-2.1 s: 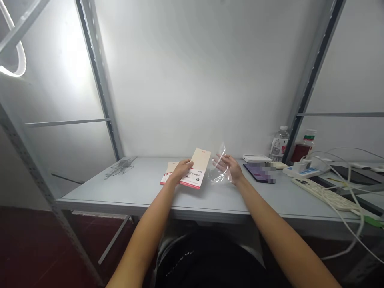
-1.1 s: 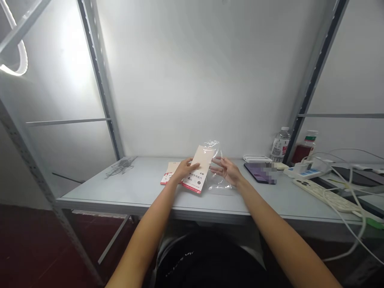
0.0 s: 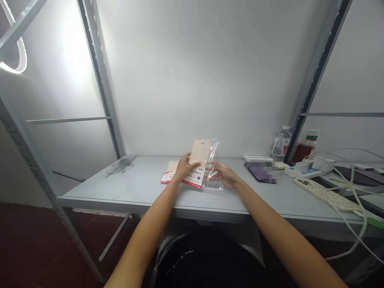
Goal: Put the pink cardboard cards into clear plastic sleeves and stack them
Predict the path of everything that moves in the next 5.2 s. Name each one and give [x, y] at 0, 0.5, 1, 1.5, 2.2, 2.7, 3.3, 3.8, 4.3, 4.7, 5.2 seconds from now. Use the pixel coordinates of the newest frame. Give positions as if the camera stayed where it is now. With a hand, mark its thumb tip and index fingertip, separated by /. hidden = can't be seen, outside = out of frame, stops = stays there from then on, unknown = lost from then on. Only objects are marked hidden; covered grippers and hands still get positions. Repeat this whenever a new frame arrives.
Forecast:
pink cardboard card: [197, 163] [196, 162] [196, 161] [195, 161] [200, 159] [204, 165] [206, 170] [208, 168] [207, 170] [206, 171] [201, 168]
clear plastic sleeve: [212, 165] [211, 165] [210, 163] [209, 161] [209, 160] [209, 164] [209, 169] [210, 166] [209, 168] [208, 168] [203, 167]
left hand: [200, 163]/[195, 153] [200, 161]/[194, 152] [199, 160]/[193, 152] [197, 159]/[191, 151] [199, 160]/[201, 164] [202, 166]/[202, 165] [201, 163]/[201, 166] [196, 155]/[202, 159] [204, 165]/[205, 169] [204, 167]/[205, 171] [200, 165]/[196, 170]
right hand: [213, 163]/[208, 163] [211, 164]/[207, 167] [210, 165]/[206, 168] [210, 166]/[205, 168] [210, 164]/[208, 167] [208, 166]/[205, 169] [210, 164]/[207, 169] [210, 166]/[207, 168] stops

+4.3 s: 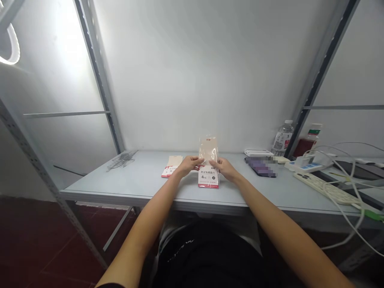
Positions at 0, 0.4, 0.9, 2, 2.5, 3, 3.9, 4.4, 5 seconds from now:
pink cardboard card: [208, 162] [207, 163] [202, 161] [204, 176] stops
clear plastic sleeve: [209, 162] [208, 163] [203, 161] [202, 169] [202, 169] [202, 169] hidden hidden hidden
pink cardboard card: [172, 166] [172, 166] [172, 166] [176, 165] [176, 164] [192, 159] [199, 166] [201, 164] [199, 160]
clear plastic sleeve: hidden hidden hidden [230, 169] [230, 163] [224, 163] [220, 163] [224, 154] [216, 159]
left hand: [204, 159]/[206, 164] [205, 161]/[205, 166] [200, 159]/[196, 164] [181, 166]/[171, 163] [173, 163]/[169, 159] [189, 153]/[186, 149] [196, 158]/[197, 154] [198, 155]/[199, 152] [201, 159]/[198, 151]
right hand: [210, 161]/[209, 164] [209, 162]/[207, 164] [210, 162]/[209, 166] [224, 170]/[237, 170] [233, 157]/[233, 158] [227, 154]/[224, 151] [222, 154]/[216, 154] [230, 150]/[221, 147] [220, 154]/[213, 154]

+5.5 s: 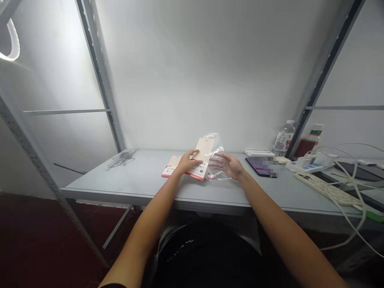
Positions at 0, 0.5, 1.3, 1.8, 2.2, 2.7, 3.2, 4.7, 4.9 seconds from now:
left hand: [203, 162]/[200, 151] [199, 157]/[198, 149] [197, 154]/[197, 148] [197, 154]/[196, 149] [197, 154]/[196, 149] [197, 154]/[196, 148] [196, 154]/[195, 146] [200, 157]/[199, 149] [201, 156]/[199, 149]
right hand: [221, 154]/[213, 154] [217, 157]/[209, 157] [213, 161]/[207, 164] [215, 159]/[207, 164] [216, 159]/[208, 164] [215, 159]/[207, 165] [217, 158]/[207, 158] [214, 164]/[211, 152] [215, 166]/[209, 155]

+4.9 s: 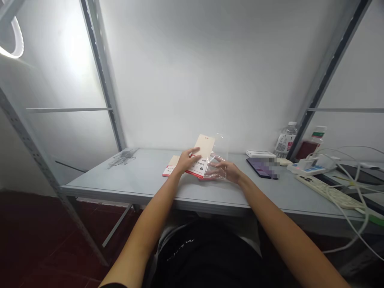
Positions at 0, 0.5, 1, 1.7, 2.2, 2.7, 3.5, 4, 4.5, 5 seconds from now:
pink cardboard card: [201, 156] [200, 155] [201, 153] [201, 153] [202, 154] [203, 156] [205, 155] [206, 155] [207, 158] [211, 158]
left hand: [201, 156]/[200, 149] [200, 155]/[199, 148] [200, 155]/[199, 146] [200, 154]/[199, 147] [200, 154]/[200, 147] [199, 152]/[198, 144] [197, 150]/[199, 156] [200, 152]/[203, 158] [203, 156]/[204, 159] unknown
right hand: [216, 166]/[210, 155] [216, 171]/[207, 161] [214, 170]/[205, 161] [217, 155]/[212, 154] [217, 154]/[210, 154] [213, 158]/[206, 162] [215, 156]/[211, 161] [216, 156]/[210, 159] [212, 159]/[210, 163] [216, 155]/[211, 158]

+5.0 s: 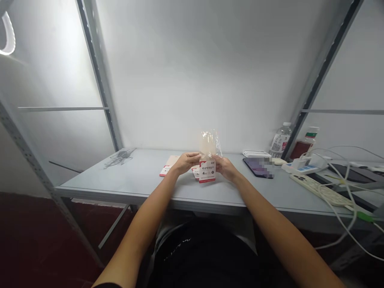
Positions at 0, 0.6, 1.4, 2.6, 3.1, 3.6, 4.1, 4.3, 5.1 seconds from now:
pink cardboard card: [208, 158] [204, 156] [207, 158] [206, 157] [203, 158] [200, 159] [206, 178] stops
clear plastic sleeve: [211, 157] [207, 156] [208, 158] [207, 157] [203, 158] [201, 159] [198, 169] stops
pink cardboard card: [170, 166] [170, 166] [170, 166] [170, 166] [170, 166] [170, 166] [170, 166] [170, 166] [173, 157]
clear plastic sleeve: hidden hidden hidden hidden hidden hidden hidden [226, 170] [222, 153]
right hand: [213, 155]/[208, 158] [211, 156]/[208, 159] [210, 158]/[205, 159] [208, 162]/[204, 164] [206, 166]/[203, 168] [205, 168]/[203, 171] [215, 161]/[216, 162] [222, 166]/[231, 166] [223, 153]/[221, 157]

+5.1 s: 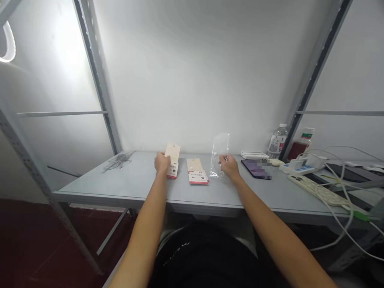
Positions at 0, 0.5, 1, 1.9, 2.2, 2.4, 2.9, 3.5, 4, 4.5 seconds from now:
pink cardboard card: [172, 160] [202, 169] [198, 166] [199, 165] [199, 163] [198, 161] [197, 159] stops
clear plastic sleeve: [220, 155] hidden hidden [219, 153] [218, 153] [215, 154] [210, 158] [208, 160] stops
left hand: [169, 157]/[164, 154] [199, 161]/[200, 162] [193, 159]/[195, 159] [195, 158]/[196, 159] [196, 156]/[197, 157] [194, 155]/[196, 155] [191, 154]/[193, 153] stops

